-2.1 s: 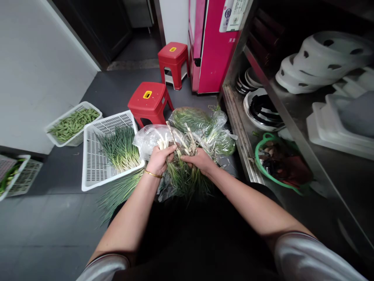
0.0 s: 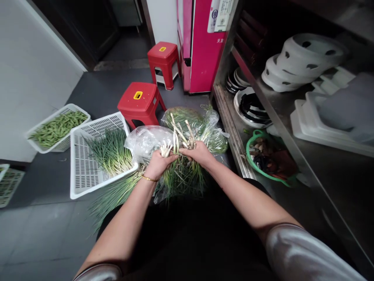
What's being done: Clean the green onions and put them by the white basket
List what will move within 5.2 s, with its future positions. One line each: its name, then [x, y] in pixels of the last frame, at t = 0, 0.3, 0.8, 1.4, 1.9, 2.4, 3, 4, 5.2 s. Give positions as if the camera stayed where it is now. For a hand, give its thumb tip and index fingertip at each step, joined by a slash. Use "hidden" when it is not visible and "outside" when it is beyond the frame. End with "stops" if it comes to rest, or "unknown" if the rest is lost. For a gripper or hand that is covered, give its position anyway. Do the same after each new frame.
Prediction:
bunch of peeled green onions: [167, 165] [167, 164] [171, 169] [175, 169] [171, 169] [173, 172] [173, 174] [175, 175] [173, 169]
bunch of unpeeled green onions: [192, 155] [194, 153] [205, 145] [197, 148] [203, 148] [210, 143] [213, 143] [192, 155] [191, 152]
left hand: [181, 156]/[173, 155] [181, 156]/[172, 155] [185, 163]/[177, 161] [188, 159]/[185, 159] [181, 156]/[180, 155] [187, 165]/[185, 159] [187, 168]/[185, 167] [188, 169]/[187, 166] [186, 164]/[180, 161]
right hand: [178, 150]/[184, 150] [183, 147]/[189, 149] [196, 131]/[200, 134] [185, 141]/[191, 144] [193, 141]/[196, 138] [199, 127]/[202, 128] [206, 123]/[210, 126] [177, 155]/[186, 154] [179, 143]/[185, 144]

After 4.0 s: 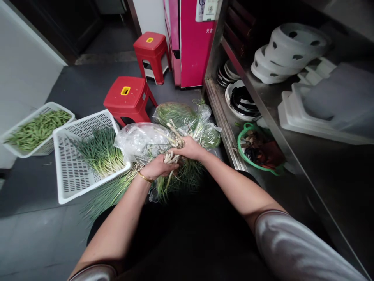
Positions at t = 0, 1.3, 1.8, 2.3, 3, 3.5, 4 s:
bunch of peeled green onions: [167, 173] [165, 168] [148, 161] [144, 167] [88, 269] outside [149, 218]
bunch of unpeeled green onions: [183, 152] [182, 149] [181, 156] [177, 161] [197, 183] [211, 203] [198, 199]
left hand: [180, 166]/[179, 163] [177, 161]/[172, 159] [158, 146]/[157, 146] [157, 153]/[155, 154] [119, 223]/[101, 214] [111, 251]/[97, 237] [180, 199]/[168, 193]
right hand: [167, 153]/[177, 152] [169, 141]/[175, 142] [168, 155]/[174, 153] [166, 161]/[170, 160] [179, 181]/[181, 174] [174, 201]/[185, 191] [176, 198]/[186, 194]

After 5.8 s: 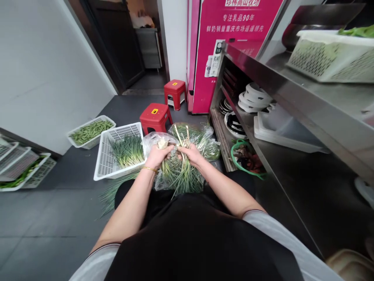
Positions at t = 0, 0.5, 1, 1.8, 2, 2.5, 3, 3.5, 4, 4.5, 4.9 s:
bunch of peeled green onions: [164, 160] [158, 160] [163, 167] [166, 173] [168, 173] [169, 173] [168, 172] [168, 174] [166, 173] [170, 174] [165, 173]
bunch of unpeeled green onions: [186, 158] [190, 167] [198, 155] [191, 155] [183, 156] [182, 155] [191, 154] [190, 155] [199, 153] [189, 156] [196, 156]
left hand: [175, 146]/[173, 146] [168, 144]/[164, 144] [170, 151]/[171, 151] [171, 159]/[174, 161] [175, 158]/[176, 159] [182, 159]/[176, 157] [177, 160]/[178, 159] [178, 162]/[180, 161] [178, 161]/[177, 161] [181, 160]/[181, 159] [177, 159]/[176, 161]
right hand: [176, 149]/[178, 150] [180, 161]/[180, 161] [191, 143]/[194, 146] [177, 144]/[182, 146] [170, 150]/[176, 151] [172, 153]/[178, 153] [181, 148]/[183, 145] [180, 150]/[183, 150] [187, 143]/[189, 143] [179, 154]/[185, 157] [185, 152]/[188, 148]

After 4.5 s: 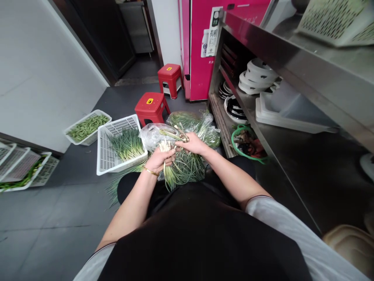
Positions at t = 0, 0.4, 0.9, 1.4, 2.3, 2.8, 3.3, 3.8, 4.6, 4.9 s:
bunch of peeled green onions: [167, 165] [163, 164] [165, 161] [157, 162] [156, 155] [161, 161] [167, 161] [156, 158] [172, 164] [164, 162]
bunch of unpeeled green onions: [186, 146] [194, 146] [182, 157] [201, 145] [183, 155] [190, 154] [186, 145] [188, 147] [190, 150] [205, 145]
left hand: [177, 151]/[178, 150] [174, 149]/[174, 152] [173, 143]/[169, 146] [167, 145]/[161, 147] [165, 135]/[162, 136] [163, 140]/[162, 140] [179, 154]/[181, 149] [162, 140]/[159, 147] [183, 151]/[177, 151] [173, 144]/[169, 146]
right hand: [176, 145]/[182, 147] [182, 142]/[185, 137] [171, 153]/[173, 148] [190, 138]/[192, 135] [173, 155]/[176, 152] [177, 147]/[180, 149] [179, 145]/[177, 138] unknown

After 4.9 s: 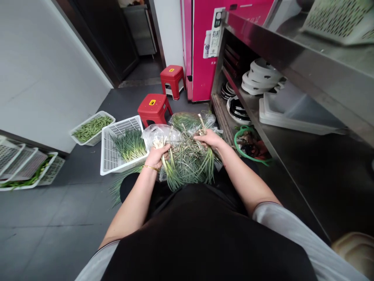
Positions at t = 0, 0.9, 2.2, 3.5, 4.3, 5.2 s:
bunch of unpeeled green onions: [207, 146] [201, 143] [194, 148] [189, 146] [195, 150] [190, 148]
left hand: [174, 145]/[171, 147] [175, 153]/[173, 151] [179, 153]/[176, 152] [181, 152]/[179, 153] [182, 161]/[177, 160] [172, 148]/[173, 148]
right hand: [189, 143]/[192, 141] [192, 132]/[194, 134] [185, 140]/[187, 139] [177, 137]/[182, 140] [183, 147]/[183, 147] [179, 145]/[184, 146]

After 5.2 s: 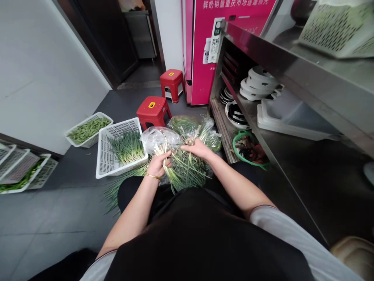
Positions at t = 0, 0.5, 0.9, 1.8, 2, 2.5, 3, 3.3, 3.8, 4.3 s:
bunch of peeled green onions: [167, 168] [159, 166] [163, 167] [166, 170] [169, 168] [165, 174] [169, 167] [157, 164] [161, 164] [166, 167]
bunch of unpeeled green onions: [191, 152] [198, 157] [208, 155] [208, 146] [187, 154] [219, 132] [185, 151] [191, 151] [198, 154] [184, 150]
left hand: [172, 152]/[174, 152] [162, 149]/[160, 151] [170, 149]/[165, 153] [174, 156]/[174, 156] [177, 158]/[176, 157] [175, 163]/[173, 161] [179, 157]/[176, 156] [166, 148]/[161, 150] [169, 149]/[168, 148] [175, 152]/[173, 150]
right hand: [180, 148]/[185, 150] [189, 159]/[193, 158] [196, 150]/[199, 150] [195, 141]/[194, 138] [179, 150]/[181, 151] [206, 121]/[209, 125] [176, 144]/[179, 144] [180, 151]/[182, 148] [182, 153]/[181, 151] [175, 143]/[180, 147]

